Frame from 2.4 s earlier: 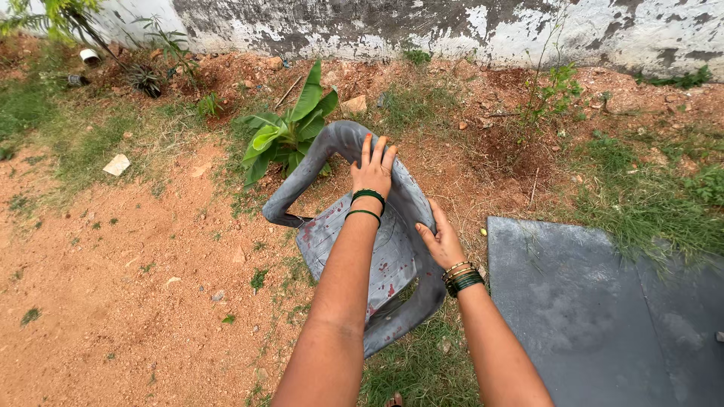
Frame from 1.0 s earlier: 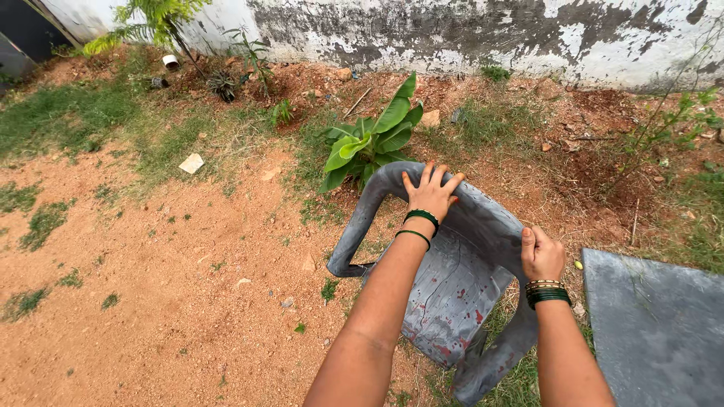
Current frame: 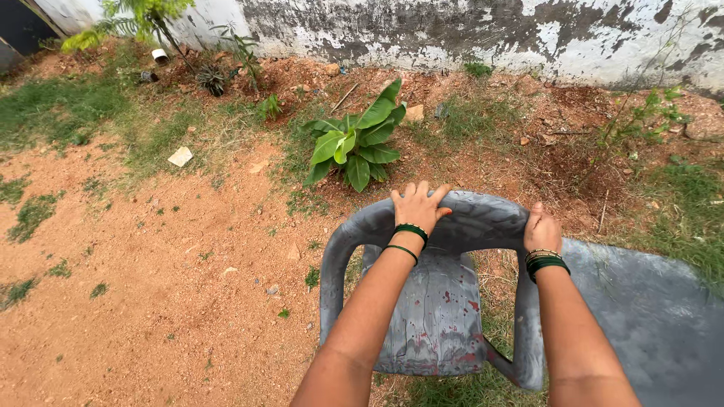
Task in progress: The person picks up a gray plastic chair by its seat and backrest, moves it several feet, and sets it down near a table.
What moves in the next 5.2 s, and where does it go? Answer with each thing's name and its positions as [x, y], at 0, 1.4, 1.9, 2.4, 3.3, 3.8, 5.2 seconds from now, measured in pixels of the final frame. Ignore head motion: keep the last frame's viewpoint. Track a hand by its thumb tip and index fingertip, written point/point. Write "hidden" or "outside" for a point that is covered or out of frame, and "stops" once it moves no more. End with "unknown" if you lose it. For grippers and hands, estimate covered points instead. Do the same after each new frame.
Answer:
gray plastic chair with red-flecked seat: [430, 283] [407, 290] [393, 294] [416, 318] [432, 334] [467, 347] [491, 395]
left hand: [451, 211]/[448, 187] [385, 222]/[378, 194] [365, 226]/[359, 193] [402, 240]/[404, 206] [411, 256]/[401, 221] [477, 264]/[479, 225] [512, 323]/[525, 300]
right hand: [539, 203]/[533, 223] [408, 197]/[422, 180] [384, 201]/[401, 182] [431, 226]/[451, 206] [465, 251]/[489, 232] [550, 280]/[584, 265] [616, 331]/[647, 306]

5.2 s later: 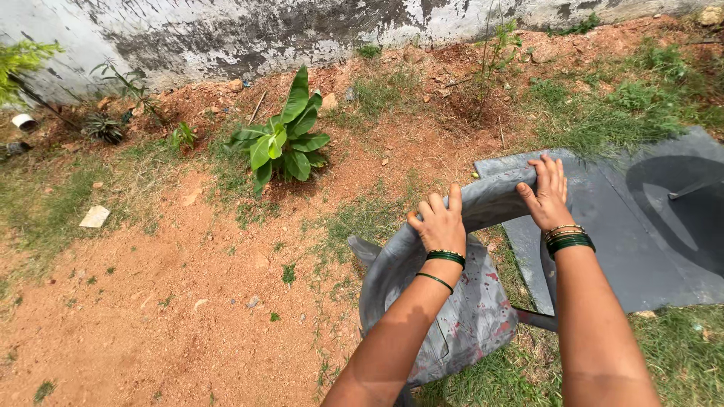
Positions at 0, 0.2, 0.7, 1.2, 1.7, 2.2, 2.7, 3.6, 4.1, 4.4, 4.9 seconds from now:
gray plastic chair with red-flecked seat: [455, 271] [446, 277] [419, 283] [418, 292] [407, 298] [408, 328] [440, 345] [495, 349] [541, 382] [560, 389] outside
left hand: [450, 209]/[453, 186] [426, 220]/[424, 196] [391, 241]/[376, 214] [413, 220]/[410, 198] [388, 236]/[378, 205] [393, 248]/[389, 218] [451, 265]/[460, 236] [466, 263]/[447, 228] [586, 298]/[581, 254] [625, 327]/[632, 286] [665, 352]/[643, 303]
right hand: [517, 186]/[529, 162] [488, 192]/[499, 166] [443, 204]/[451, 177] [441, 212]/[449, 182] [411, 220]/[425, 193] [419, 246]/[440, 220] [484, 267]/[498, 241] [612, 303]/[637, 280] outside outside outside

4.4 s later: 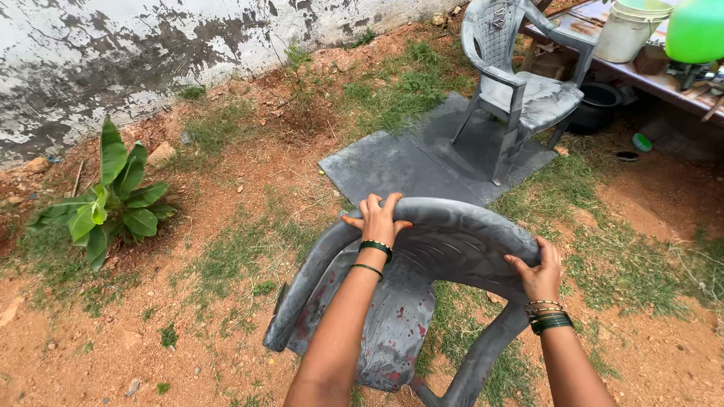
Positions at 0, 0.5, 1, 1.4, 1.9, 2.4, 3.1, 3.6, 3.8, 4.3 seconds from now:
gray plastic chair with red-flecked seat: [396, 292] [497, 283] [543, 311] [545, 303] [541, 283] [542, 266] [552, 259] [555, 263] [545, 259] [524, 251]
left hand: [410, 226]/[401, 197] [435, 230]/[414, 205] [468, 256]/[451, 234] [514, 240]/[511, 209] [535, 218]/[545, 189] [541, 199]/[549, 170] [561, 193]/[571, 166] [551, 195]/[560, 167] [536, 190]/[540, 162] [499, 186]/[496, 158]
right hand: [506, 259]/[535, 240] [565, 234]/[589, 203] [594, 261]/[615, 232] [590, 252]/[613, 223] [558, 223]/[572, 192] [562, 204]/[576, 173] [579, 199]/[592, 171] [587, 208]/[606, 175] [590, 214]/[616, 185] [554, 197]/[572, 165]

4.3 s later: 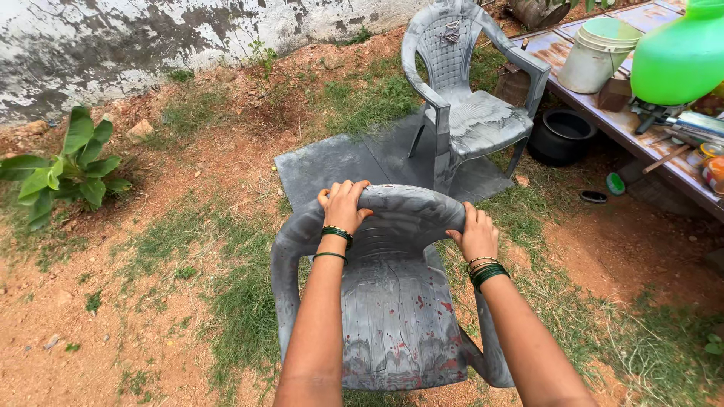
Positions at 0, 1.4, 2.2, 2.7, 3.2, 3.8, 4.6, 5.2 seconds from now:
gray plastic chair with red-flecked seat: [390, 285] [353, 269] [358, 269] [368, 267] [382, 264] [392, 266] [423, 285] [528, 262]
left hand: [371, 214]/[368, 184] [291, 228]/[256, 210] [306, 226]/[272, 210] [320, 222]/[287, 205] [342, 214]/[313, 198] [354, 223]/[325, 205] [399, 238]/[377, 220] [502, 210]/[480, 187]
right hand: [446, 232]/[468, 202] [386, 212]/[392, 180] [329, 203]/[334, 172] [346, 201]/[352, 169] [371, 197]/[377, 166] [386, 207]/[394, 177] [442, 234]/[457, 206] [555, 213]/[584, 184]

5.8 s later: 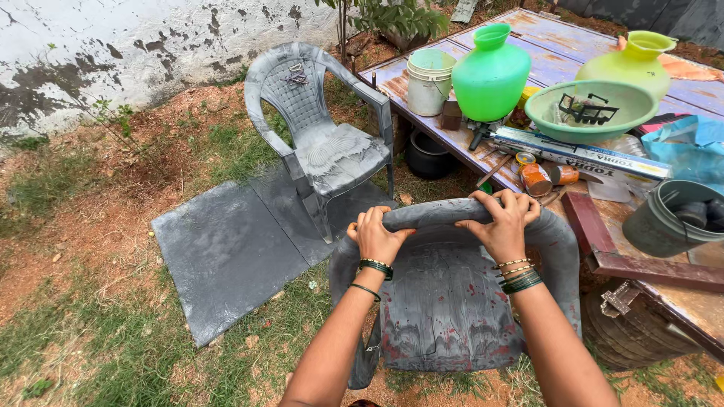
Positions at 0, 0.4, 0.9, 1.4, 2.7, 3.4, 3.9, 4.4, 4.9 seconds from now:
gray plastic chair with red-flecked seat: [449, 280] [453, 263] [443, 243] [436, 231] [428, 212] [428, 209] [429, 204] stops
left hand: [415, 232]/[390, 211] [430, 214]/[409, 196] [411, 194]/[392, 176] [394, 185]/[376, 168] [359, 217]/[336, 197] [365, 249]/[338, 237] [382, 276]/[347, 261] [388, 287]/[353, 266] [387, 287]/[357, 269]
right hand: [457, 224]/[474, 196] [472, 208]/[489, 181] [451, 183]/[462, 155] [429, 166]/[438, 134] [414, 145]/[416, 115] [385, 161]/[384, 132] [372, 173]/[369, 141] [362, 227]/[352, 195] [368, 264]/[355, 238]

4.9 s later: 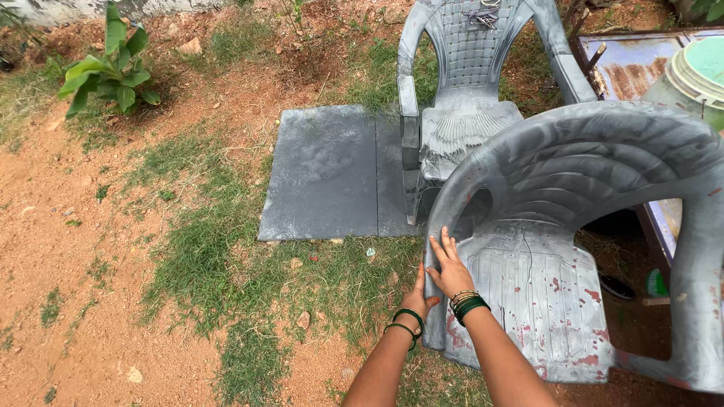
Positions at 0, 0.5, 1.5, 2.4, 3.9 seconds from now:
gray plastic chair with red-flecked seat: [549, 246] [552, 243] [489, 244] [469, 264] [467, 267]
left hand: [437, 302]/[418, 264] [441, 293]/[424, 264] [419, 312]/[387, 291] [415, 360]/[391, 323] [389, 331]/[364, 306]
right hand: [428, 270]/[430, 236] [448, 291]/[452, 282] [419, 310]/[423, 304] [413, 356]/[414, 339] [414, 324]/[417, 310]

